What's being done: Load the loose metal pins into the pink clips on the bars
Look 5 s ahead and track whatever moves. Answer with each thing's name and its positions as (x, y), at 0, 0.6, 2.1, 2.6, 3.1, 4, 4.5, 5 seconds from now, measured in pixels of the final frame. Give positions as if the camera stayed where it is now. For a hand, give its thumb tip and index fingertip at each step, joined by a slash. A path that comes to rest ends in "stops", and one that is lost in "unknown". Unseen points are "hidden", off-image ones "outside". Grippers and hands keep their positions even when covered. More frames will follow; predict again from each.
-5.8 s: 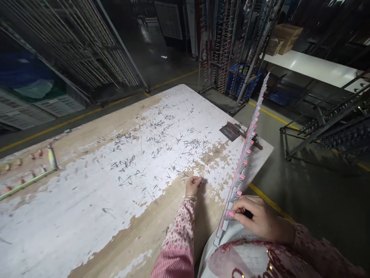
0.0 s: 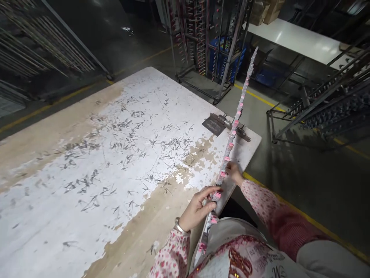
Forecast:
left hand: (216, 203)/(221, 190) (228, 206)/(230, 192) (211, 203)/(217, 190) (221, 184)/(223, 174) (226, 185)/(225, 175) (232, 185)/(232, 176) (227, 188)/(228, 178) (213, 183)/(218, 175)

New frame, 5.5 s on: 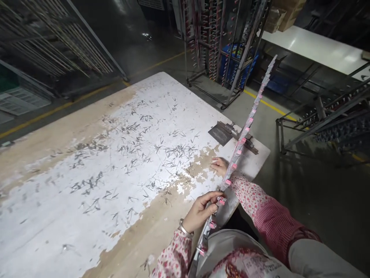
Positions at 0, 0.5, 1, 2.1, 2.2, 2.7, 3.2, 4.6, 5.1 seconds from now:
thin metal pin: hidden hidden (217, 165) (250, 185) (252, 186) (250, 183) (244, 184) hidden hidden
left hand: (218, 206)/(223, 196) (223, 209)/(227, 198) (221, 208)/(225, 197) (229, 193)/(232, 181) (232, 195)/(236, 182) (235, 196)/(237, 184) (235, 194)/(236, 182) (223, 191)/(225, 181) (216, 170)/(220, 164)

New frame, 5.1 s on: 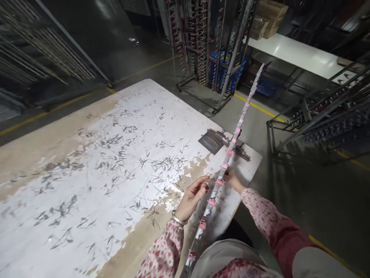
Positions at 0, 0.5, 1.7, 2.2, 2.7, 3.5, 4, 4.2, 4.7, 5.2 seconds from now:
thin metal pin: hidden hidden hidden hidden hidden (247, 166) (242, 167) (239, 169) hidden hidden
left hand: (205, 189)/(210, 179) (223, 193)/(226, 183) (214, 194)/(220, 183) (211, 190)/(216, 180) (218, 191)/(221, 181) (236, 180)/(236, 172) (236, 179)/(235, 172) (236, 180)/(236, 171) (232, 180)/(232, 171) (222, 188)/(227, 177)

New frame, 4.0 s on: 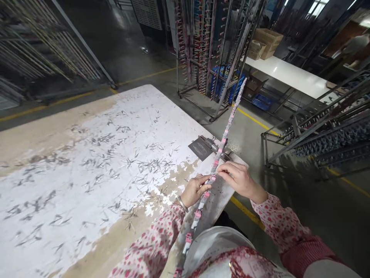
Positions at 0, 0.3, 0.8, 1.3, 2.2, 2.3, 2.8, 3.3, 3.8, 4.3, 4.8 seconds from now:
thin metal pin: hidden hidden hidden hidden hidden hidden (229, 162) (220, 155) (217, 158) (213, 159) hidden
left hand: (213, 185)/(215, 179) (213, 186)/(216, 179) (208, 186)/(212, 178) (197, 193)/(205, 183) (196, 184)/(201, 179) (194, 177)/(198, 173) (207, 166)/(210, 163) (215, 170)/(217, 166) (216, 170)/(218, 168) (214, 171)/(215, 169) (209, 168)/(212, 164)
right hand: (220, 173)/(217, 174) (217, 175)/(215, 177) (229, 165)/(224, 167) (168, 196)/(163, 197) unknown

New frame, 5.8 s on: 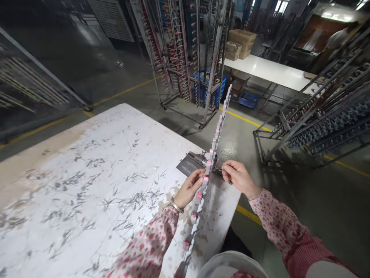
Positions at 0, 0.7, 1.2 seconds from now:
thin metal pin: (219, 170) (209, 177) (211, 177)
left hand: (205, 178)/(207, 172) (207, 189)/(210, 180) (208, 188)/(212, 178)
right hand: (224, 166)/(223, 169) (218, 178)/(214, 178) (216, 175)/(212, 178)

